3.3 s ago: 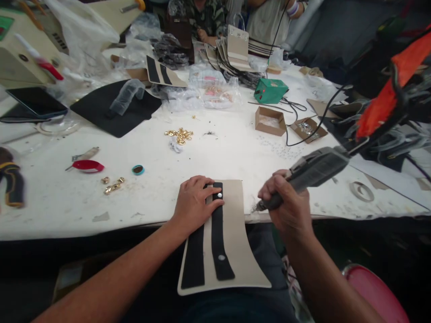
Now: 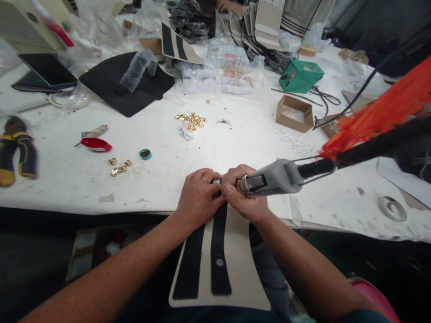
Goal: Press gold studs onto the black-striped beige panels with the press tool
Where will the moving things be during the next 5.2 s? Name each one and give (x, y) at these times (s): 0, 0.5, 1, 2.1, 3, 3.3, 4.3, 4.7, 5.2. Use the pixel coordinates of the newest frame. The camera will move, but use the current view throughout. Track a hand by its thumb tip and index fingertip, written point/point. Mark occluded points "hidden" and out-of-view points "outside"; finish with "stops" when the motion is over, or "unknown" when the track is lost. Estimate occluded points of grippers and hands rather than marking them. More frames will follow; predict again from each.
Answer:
beige panel with black stripes: (217, 244) (218, 243) (221, 239) (218, 232) (221, 236) (220, 240) (222, 236) stops
grey corded press tool: (266, 180) (257, 179) (255, 164) (340, 217) (342, 222) stops
left hand: (223, 191)/(223, 191) (222, 190)/(226, 185) (227, 196)/(226, 190) (229, 194)/(229, 190) (227, 194)/(225, 182) (228, 199)/(225, 181) (224, 191)/(226, 186) stops
right hand: (218, 189)/(229, 189) (210, 190)/(225, 190) (216, 180)/(226, 182) (324, 222)/(323, 217) (245, 199)/(240, 197) (228, 194)/(224, 193) (236, 191)/(233, 192) stops

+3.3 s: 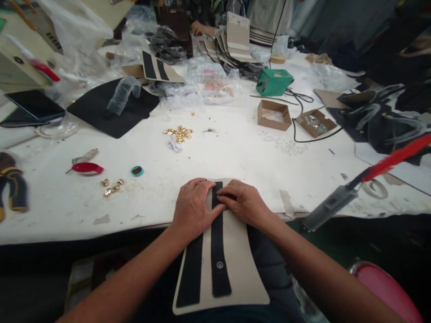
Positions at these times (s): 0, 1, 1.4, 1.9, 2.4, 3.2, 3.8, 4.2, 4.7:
beige panel with black stripes: (218, 244) (219, 239) (218, 238) (219, 239) (219, 243) (220, 241) (226, 236) (215, 227) (180, 240)
left hand: (222, 203)/(216, 186) (217, 196)/(219, 191) (217, 197)/(218, 192) (217, 196)/(218, 192) (217, 198)/(218, 193) (217, 196)/(216, 193) (220, 197)/(221, 195) (217, 190)/(209, 200) (180, 197)/(182, 194)
right hand: (221, 198)/(217, 198) (228, 194)/(225, 195) (228, 195)/(225, 195) (228, 194)/(225, 195) (226, 195)/(223, 194) (250, 189)/(247, 188) (235, 212)/(232, 194) (225, 223)/(222, 211) (219, 199)/(218, 199)

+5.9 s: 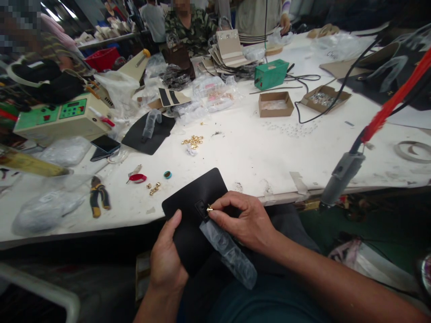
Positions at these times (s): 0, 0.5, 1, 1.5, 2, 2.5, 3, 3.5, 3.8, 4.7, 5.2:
beige panel with black stripes: (199, 223) (200, 224) (200, 230) (198, 234) (195, 231) (201, 243) (217, 277) (238, 306) (240, 283) (236, 261) (238, 253)
gold stud fitting: (209, 209) (212, 208) (211, 212) (208, 216) (204, 212) (197, 227) hidden hidden hidden hidden hidden
left hand: (183, 214)/(187, 203) (186, 211)/(183, 204) (193, 231)/(191, 221) (196, 241)/(194, 241) (190, 241)/(190, 236) unknown
right hand: (212, 213)/(212, 215) (214, 212)/(214, 214) (214, 216)/(213, 221) (206, 220)/(209, 225) (204, 217)/(204, 221) (216, 262)/(195, 233) (224, 276)/(212, 262) (241, 237)/(222, 220) (239, 221)/(226, 210) (232, 209)/(224, 203) (230, 204)/(225, 204)

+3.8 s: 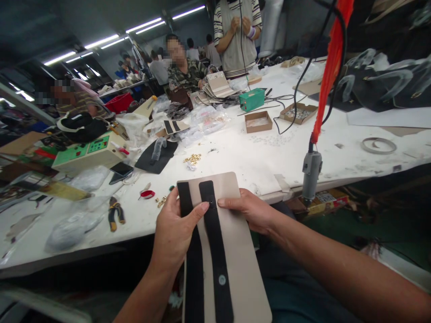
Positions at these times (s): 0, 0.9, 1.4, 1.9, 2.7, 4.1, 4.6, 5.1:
beige panel with black stripes: (221, 249) (223, 242) (226, 238) (226, 237) (228, 236) (236, 224) stops
left hand: (208, 201)/(190, 183) (213, 199)/(208, 196) (215, 200)/(211, 197) (216, 203)/(212, 200) (218, 203)/(215, 198) (226, 195)/(225, 191) (224, 194)/(218, 186) (228, 194)/(227, 190)
right hand: (217, 204)/(212, 202) (218, 202)/(214, 201) (219, 201)/(216, 203) (218, 202)/(217, 205) (220, 200)/(220, 201) (227, 192)/(232, 192) stops

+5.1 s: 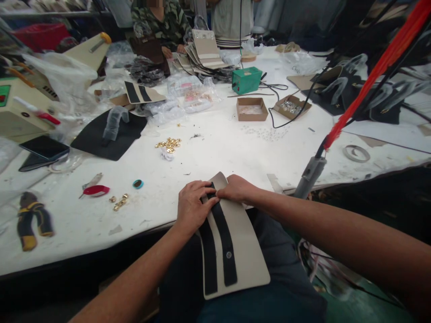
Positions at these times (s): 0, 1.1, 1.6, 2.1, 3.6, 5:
right hand: (219, 196)/(223, 194) (237, 178)/(234, 180) (236, 174)/(236, 177) (230, 180)/(229, 182) (234, 170)/(232, 171) (236, 174)/(236, 177)

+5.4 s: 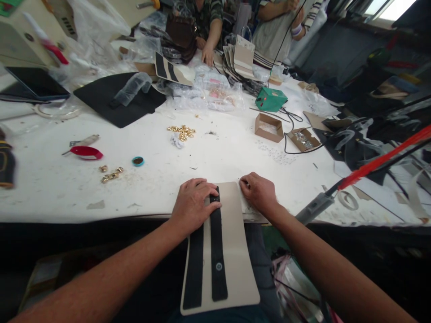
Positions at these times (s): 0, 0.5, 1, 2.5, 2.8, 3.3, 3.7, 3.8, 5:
beige panel with black stripes: (218, 246) (218, 247) (217, 247) (217, 245) (219, 245) (219, 246) (219, 246) (219, 246) (215, 234)
grey corded press tool: (315, 207) (315, 207) (315, 207) (311, 209) (327, 189) (264, 170) (258, 170) (258, 170) (239, 179)
right hand: (243, 181)/(242, 184) (222, 198)/(222, 200) (220, 199)/(218, 201) (300, 207)/(302, 209) (300, 188)/(298, 186) (228, 172)/(233, 181) (223, 173)/(229, 183) (222, 174)/(228, 183) (210, 181)/(218, 187)

